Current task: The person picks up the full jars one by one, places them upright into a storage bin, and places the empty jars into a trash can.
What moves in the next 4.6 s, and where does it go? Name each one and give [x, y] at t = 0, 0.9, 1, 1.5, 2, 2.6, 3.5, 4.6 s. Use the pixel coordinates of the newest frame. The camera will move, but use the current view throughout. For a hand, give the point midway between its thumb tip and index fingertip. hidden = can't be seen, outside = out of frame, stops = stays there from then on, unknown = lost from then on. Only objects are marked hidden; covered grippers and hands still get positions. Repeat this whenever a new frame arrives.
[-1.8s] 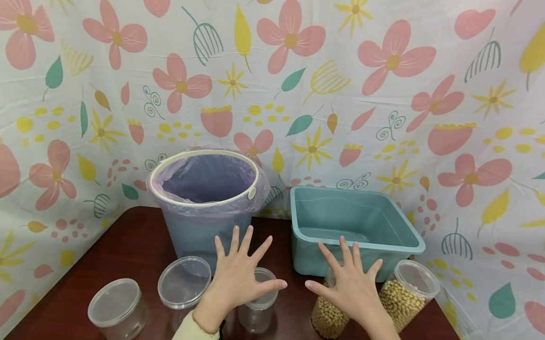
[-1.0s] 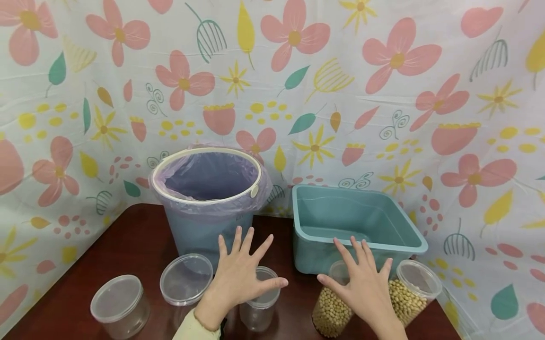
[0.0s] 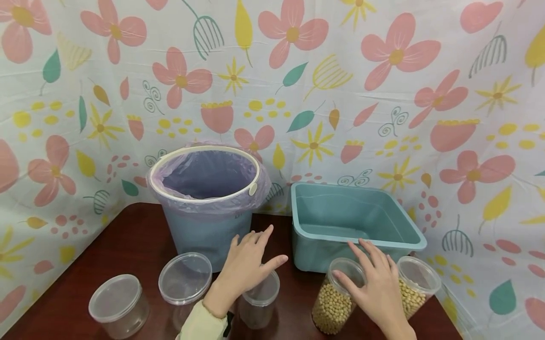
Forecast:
left hand: [288, 240] [304, 227] [305, 225] [308, 216] stops
right hand: [349, 258] [376, 269] [379, 270] [388, 272] [394, 275] [403, 279] [410, 274] [418, 276]

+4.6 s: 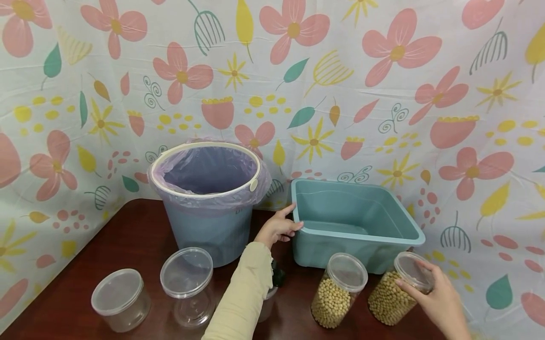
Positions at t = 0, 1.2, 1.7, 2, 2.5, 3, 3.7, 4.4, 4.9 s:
clear lidded jar of soybeans: [399, 289] [402, 285] [406, 270] [409, 258] [413, 242] [411, 223] [389, 200] [367, 201] [362, 212]
right hand: [417, 271] [427, 260] [433, 245] [438, 234] [442, 216] [442, 195] [422, 171] [391, 178] [377, 196]

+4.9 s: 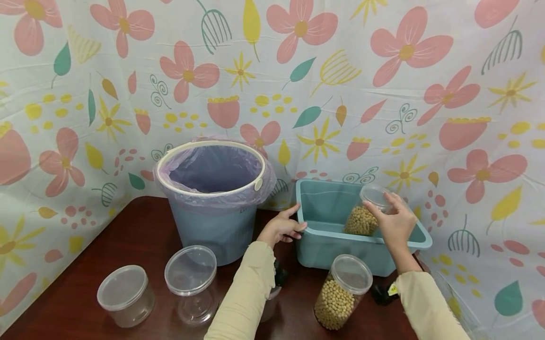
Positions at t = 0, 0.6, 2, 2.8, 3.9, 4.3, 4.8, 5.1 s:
clear lidded jar of soybeans: [368, 213] [367, 222] [373, 228] stops
right hand: [383, 197] [377, 212] [385, 222] [371, 234] [359, 263] [358, 273] stops

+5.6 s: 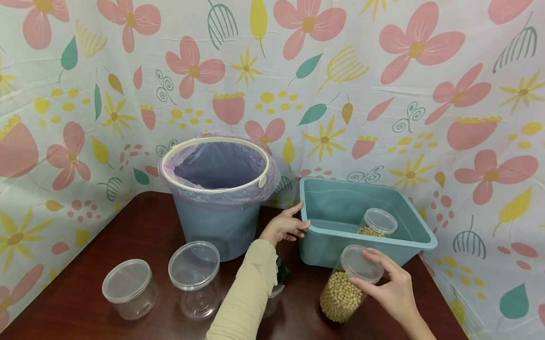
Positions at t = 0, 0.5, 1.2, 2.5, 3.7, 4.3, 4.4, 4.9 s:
clear lidded jar of soybeans: [350, 284] [356, 278] [363, 255] [371, 218] [358, 195] [346, 210] [344, 212] [339, 217]
right hand: [367, 265] [374, 255] [386, 232] [396, 183] [378, 171] [360, 193] [357, 195] [349, 206]

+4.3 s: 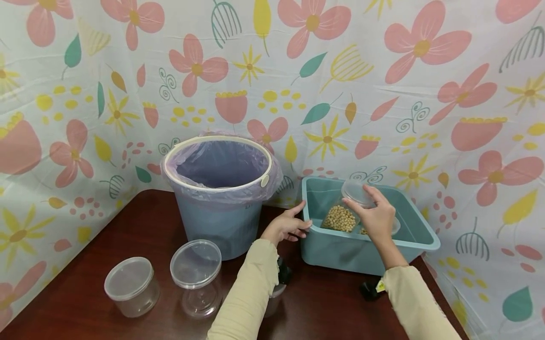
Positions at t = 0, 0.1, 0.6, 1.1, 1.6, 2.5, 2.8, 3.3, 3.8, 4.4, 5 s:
clear lidded jar of soybeans: [348, 211] [346, 212] [342, 217] [340, 220] [340, 219] [346, 221] stops
left hand: [317, 211] [317, 211] [318, 211] [318, 211] [317, 211] [318, 211] [318, 212] [327, 207] [327, 211] [316, 223] [297, 240]
right hand: [363, 193] [360, 196] [352, 206] [346, 212] [347, 212] [345, 210] [346, 210] [347, 209] [349, 205] [338, 196] [321, 189]

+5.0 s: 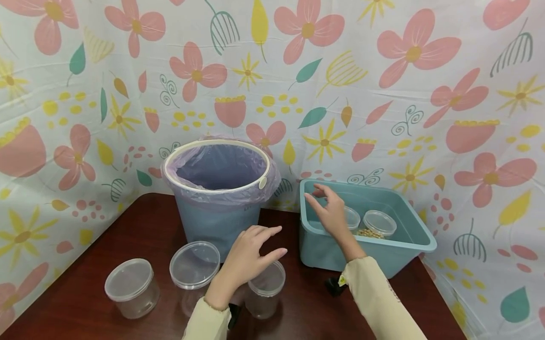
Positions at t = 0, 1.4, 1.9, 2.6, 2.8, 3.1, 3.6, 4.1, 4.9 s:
left hand: [293, 240] [267, 266] [260, 270] [250, 271] [244, 270] [232, 265] [215, 261] [192, 255] [162, 246]
right hand: [318, 190] [285, 172] [273, 170] [266, 172] stops

